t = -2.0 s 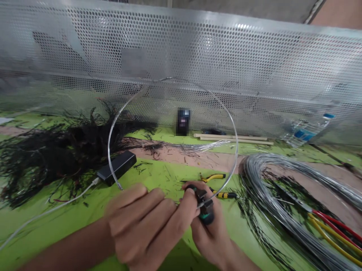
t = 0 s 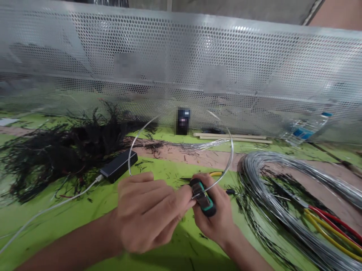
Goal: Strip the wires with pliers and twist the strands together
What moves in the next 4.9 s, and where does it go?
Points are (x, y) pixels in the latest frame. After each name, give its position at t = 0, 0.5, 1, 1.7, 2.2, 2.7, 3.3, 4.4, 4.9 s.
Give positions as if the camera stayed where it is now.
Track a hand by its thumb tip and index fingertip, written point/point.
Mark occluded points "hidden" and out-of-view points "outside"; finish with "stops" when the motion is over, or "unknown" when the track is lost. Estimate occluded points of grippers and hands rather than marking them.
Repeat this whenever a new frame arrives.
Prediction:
green and black combination pliers: (204, 198) (199, 188) (196, 182) (201, 202) (200, 205) (199, 205) (201, 195) (218, 167) (200, 183)
silver wire hoop: (181, 152) (175, 148) (179, 156) (167, 150) (174, 158) (179, 158) (176, 165) (199, 195) (208, 233)
left hand: (185, 196)/(191, 195) (186, 179)/(187, 187) (175, 162)/(179, 159) (176, 186)/(183, 193) unknown
right hand: (197, 200)/(191, 184) (189, 187)/(189, 184) (188, 189)/(196, 197) (186, 201)/(185, 192) (186, 203)/(184, 192) (189, 205)/(187, 190) (187, 196)/(184, 187) (210, 161)/(207, 164) (193, 183)/(193, 177)

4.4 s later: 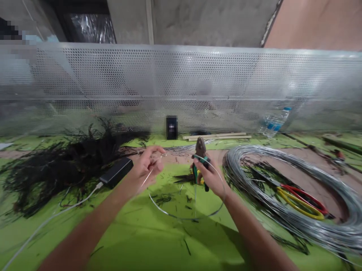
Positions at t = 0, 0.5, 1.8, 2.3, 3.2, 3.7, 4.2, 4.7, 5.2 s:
green and black combination pliers: (200, 161) (187, 177) (188, 190) (186, 195) (185, 194) (186, 196) (186, 190) stops
silver wire hoop: (186, 185) (193, 211) (192, 200) (192, 199) (194, 199) (194, 201) (204, 198) (201, 199) (193, 199)
left hand: (165, 161)/(165, 157) (165, 165)/(166, 174) (169, 178)/(172, 181) (168, 180)/(170, 185) (167, 182)/(169, 190) (169, 185)/(170, 190) (166, 177)/(167, 192) (167, 176)/(166, 191) (166, 174)/(167, 187)
right hand: (192, 157)/(192, 161) (182, 178)/(181, 173) (182, 193)/(177, 177) (178, 195)/(176, 181) (178, 192)/(176, 182) (179, 197)/(176, 182) (182, 191)/(177, 180) (180, 189)/(174, 177) (183, 187)/(178, 178)

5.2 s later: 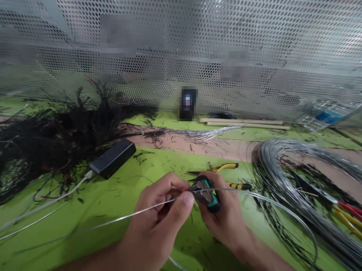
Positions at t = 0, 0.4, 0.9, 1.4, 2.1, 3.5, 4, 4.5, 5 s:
green and black combination pliers: (207, 194) (211, 181) (254, 164) (235, 174) (227, 188) (225, 183) (214, 195) (204, 204) (202, 219)
silver wire hoop: (238, 237) (223, 226) (232, 248) outside (171, 191) (208, 184) (177, 177) (191, 193) (186, 191)
left hand: (193, 191)/(189, 206) (188, 176)/(183, 186) (193, 206)/(194, 209) (133, 213)/(147, 217) (146, 160)/(154, 161) (185, 185)/(184, 185) (162, 188)/(167, 183) (167, 202)/(179, 203) (176, 212)/(183, 212)
right hand: (203, 194)/(199, 182) (207, 185)/(204, 177) (236, 160)/(233, 162) (219, 180)/(215, 177) (226, 170)/(226, 170) (239, 204)/(241, 193) (216, 220)/(223, 218) (203, 239)/(196, 221) (203, 246)/(201, 250)

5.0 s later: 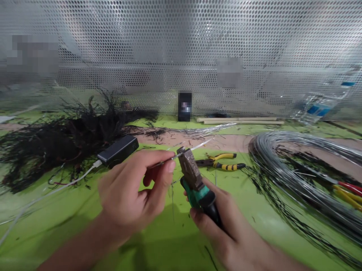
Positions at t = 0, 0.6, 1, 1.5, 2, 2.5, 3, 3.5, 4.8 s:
green and black combination pliers: (198, 192) (196, 183) (194, 183) (190, 184) (191, 174) (191, 178) (191, 178) (192, 177) (188, 172)
silver wire hoop: (178, 154) (179, 149) (177, 152) (173, 153) (184, 142) (182, 145) (180, 145) (181, 143) (179, 141)
left hand: (168, 159)/(173, 158) (169, 161)/(170, 156) (172, 161)/(172, 167) (159, 150)/(162, 136) (173, 167)/(180, 177) (177, 158)/(180, 150) (175, 154)/(177, 151) (176, 150)/(181, 150) (156, 150)/(157, 148)
right hand: (197, 208)/(196, 211) (183, 199)/(189, 198) (182, 202)/(186, 198) (181, 204)/(185, 200) (184, 200)/(189, 192) (185, 206)/(186, 193) (185, 206)/(188, 193) (188, 205)/(191, 195) (186, 199)/(190, 191)

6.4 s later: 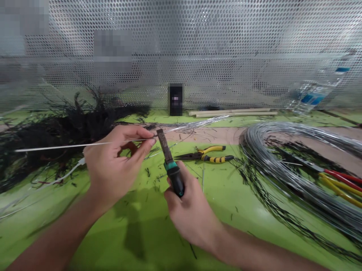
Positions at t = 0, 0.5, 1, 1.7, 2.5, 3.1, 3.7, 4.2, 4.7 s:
green and black combination pliers: (171, 166) (171, 164) (168, 169) (169, 174) (179, 181) (179, 180) (172, 176) (176, 175) (177, 178)
silver wire hoop: (157, 135) (158, 134) (153, 137) (149, 146) (134, 206) (132, 205) (120, 192) (152, 151) (155, 150)
left hand: (150, 136)/(148, 133) (155, 136)/(154, 130) (144, 142)/(147, 140) (145, 148)/(149, 151) (152, 169)/(151, 157) (152, 165)/(156, 152) (137, 153)/(149, 137) (142, 170)/(144, 154) (150, 157)/(155, 150)
right hand: (169, 195)/(170, 186) (167, 193)/(171, 184) (167, 197)/(168, 189) (168, 204)/(171, 193) (188, 217)/(174, 200) (188, 215)/(174, 200) (179, 207)/(169, 193) (172, 204)/(175, 194) (174, 205)/(176, 196)

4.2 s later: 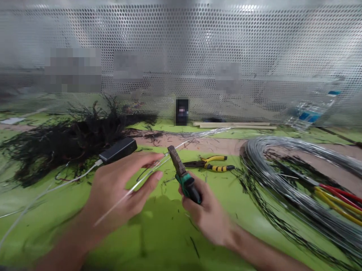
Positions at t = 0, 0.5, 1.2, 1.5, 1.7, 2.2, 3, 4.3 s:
left hand: (160, 170)/(162, 158) (165, 161)/(170, 155) (170, 154)/(160, 165) unknown

